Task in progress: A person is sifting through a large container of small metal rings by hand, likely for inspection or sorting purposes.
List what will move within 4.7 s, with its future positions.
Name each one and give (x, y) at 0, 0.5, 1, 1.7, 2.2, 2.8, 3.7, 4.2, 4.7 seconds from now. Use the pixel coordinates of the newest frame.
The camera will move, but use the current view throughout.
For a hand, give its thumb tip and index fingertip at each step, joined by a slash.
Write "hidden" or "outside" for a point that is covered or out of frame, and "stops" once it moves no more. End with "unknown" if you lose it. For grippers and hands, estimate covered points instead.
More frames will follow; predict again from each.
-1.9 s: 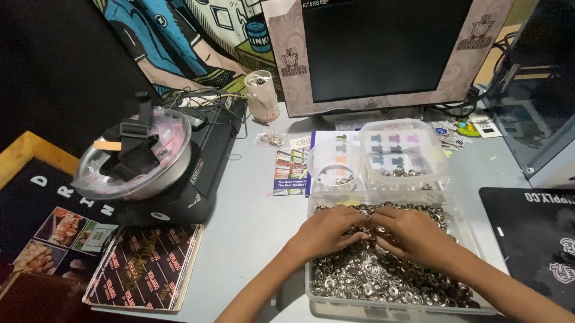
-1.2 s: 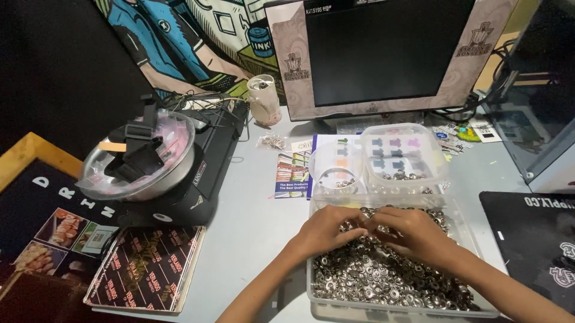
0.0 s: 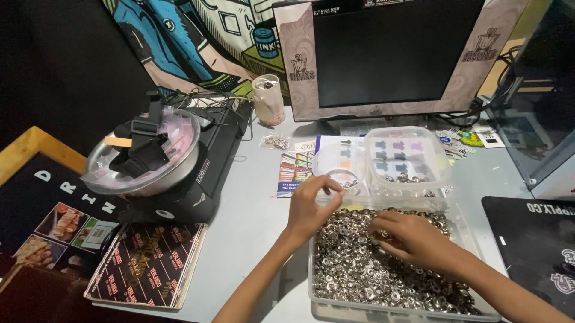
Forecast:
small metal ring: (343, 192) (330, 182) hidden hidden hidden hidden hidden hidden hidden
left hand: (341, 194)/(340, 193) (329, 184)/(330, 181) (368, 221)/(370, 220) (355, 247)/(366, 234) (352, 240)/(361, 235) (350, 237)/(365, 232) (359, 243)/(366, 236) (361, 244)/(366, 237) (365, 246)/(370, 239)
right hand: (379, 243)/(371, 239) (379, 254)/(375, 255) (377, 286)/(363, 273) (395, 234)/(389, 231) (384, 259)/(377, 253) (381, 277)/(381, 276) (381, 276)/(380, 275) (378, 272)/(383, 273) (378, 262)/(371, 257)

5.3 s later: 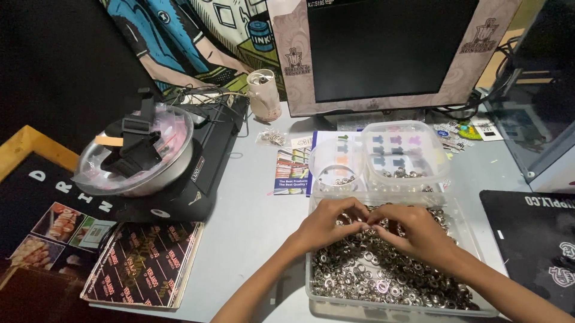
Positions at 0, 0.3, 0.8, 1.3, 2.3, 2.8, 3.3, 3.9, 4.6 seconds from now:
small metal ring: (367, 223) (366, 219) (329, 178) hidden hidden hidden hidden hidden hidden
small metal ring: hidden hidden hidden hidden hidden hidden hidden (373, 230) (384, 199)
left hand: (366, 228)/(370, 218) (363, 220)/(367, 214) (328, 180)/(328, 174) (362, 230)/(365, 222) (350, 238)/(361, 223) (354, 226)/(360, 216) (358, 224)/(363, 211) (359, 234)/(363, 223) (357, 243)/(363, 229)
right hand: (375, 231)/(367, 224) (374, 231)/(367, 223) (375, 256)/(367, 256) (381, 292)/(360, 284) (389, 226)/(385, 216) (379, 228)/(373, 223) (374, 254)/(374, 247) (381, 234)/(374, 227) (389, 204)/(385, 202)

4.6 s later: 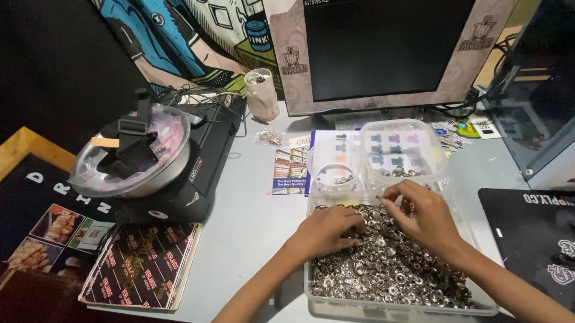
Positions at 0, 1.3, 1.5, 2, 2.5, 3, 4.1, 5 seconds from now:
small metal ring: (382, 198) (334, 183) (328, 178) hidden hidden hidden hidden hidden
left hand: (356, 243)/(362, 228) (332, 183)/(330, 183) (327, 179)/(324, 179) (350, 203)/(351, 199) (350, 245)/(357, 224) (350, 248)/(359, 238) (327, 224)/(348, 219) (335, 227)/(347, 214)
right hand: (387, 203)/(383, 201) (375, 234)/(370, 227) (376, 238)/(372, 232) (378, 233)/(371, 221) (382, 235)/(375, 235) (386, 245)/(366, 232) (364, 249)/(377, 246) (364, 264)/(365, 258)

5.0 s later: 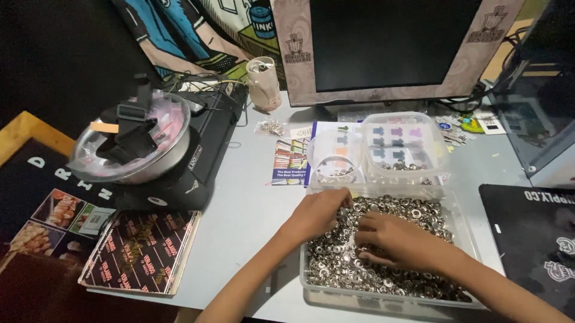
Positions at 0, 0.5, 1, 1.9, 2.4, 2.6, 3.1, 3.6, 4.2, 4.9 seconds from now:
left hand: (334, 218)/(346, 206) (332, 212)/(349, 203) (330, 217)/(351, 206) (346, 223)/(349, 215) (339, 217)/(347, 212) (343, 225)/(346, 222) (342, 225)/(345, 223) (352, 216)/(355, 211) (350, 211)/(352, 205) (358, 211)/(360, 200)
right hand: (361, 255)/(363, 249) (353, 282)/(324, 258) (364, 262)/(355, 258) (364, 249)/(359, 243) (371, 233)/(367, 224) (374, 241)/(363, 222) (373, 240)/(367, 226) (372, 223)/(368, 213) (364, 231)/(351, 213) (368, 216)/(365, 209)

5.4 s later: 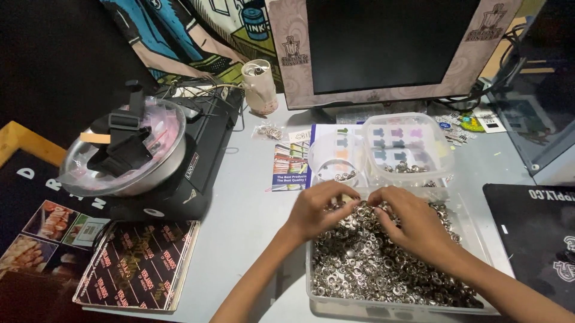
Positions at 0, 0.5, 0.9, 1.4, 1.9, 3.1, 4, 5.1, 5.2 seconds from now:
small metal ring: (359, 200) (326, 169) hidden hidden hidden hidden hidden hidden hidden
left hand: (356, 203)/(357, 198) (325, 172)/(323, 166) (358, 207)/(359, 207) (362, 229)/(361, 225) (357, 238)/(351, 232) (348, 236)/(352, 224) (342, 226)/(346, 223) (352, 244)/(355, 237) (351, 242)/(352, 237)
right hand: (379, 213)/(372, 208) (400, 222)/(389, 219) (383, 233)/(373, 234) (375, 231)/(373, 228) (409, 225)/(392, 211) (362, 244)/(363, 244) (380, 235)/(372, 231) (388, 242)/(380, 241) (397, 241)/(383, 242)

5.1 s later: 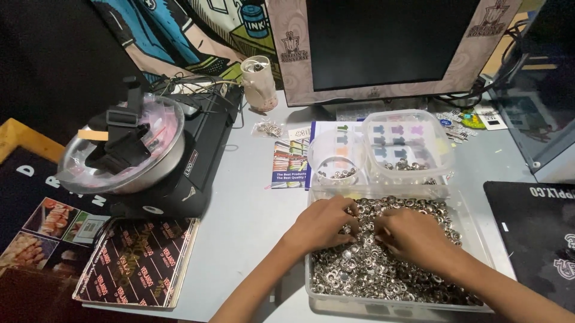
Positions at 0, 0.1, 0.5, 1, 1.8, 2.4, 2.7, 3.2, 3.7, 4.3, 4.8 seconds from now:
small metal ring: hidden hidden hidden (377, 224) (412, 187) hidden hidden hidden hidden hidden hidden
small metal ring: hidden hidden hidden hidden hidden hidden hidden hidden hidden (369, 214) (420, 158)
left hand: (352, 242)/(354, 235) (350, 239)/(352, 235) (339, 214)/(352, 207) (342, 222)/(355, 207) (342, 218)/(353, 214) (352, 235)/(358, 221) (363, 245)/(363, 229) (342, 228)/(348, 223) (339, 225)/(350, 217) (363, 222)/(360, 216) (355, 234)/(359, 227)
right hand: (388, 240)/(380, 238) (396, 238)/(383, 240) (391, 244)/(385, 246) (385, 226)/(373, 221) (412, 197)/(405, 192) (379, 230)/(363, 223) (383, 222)/(373, 212) (395, 230)/(386, 223) (402, 207)/(379, 197) (381, 219)/(366, 211) (440, 157)/(420, 155)

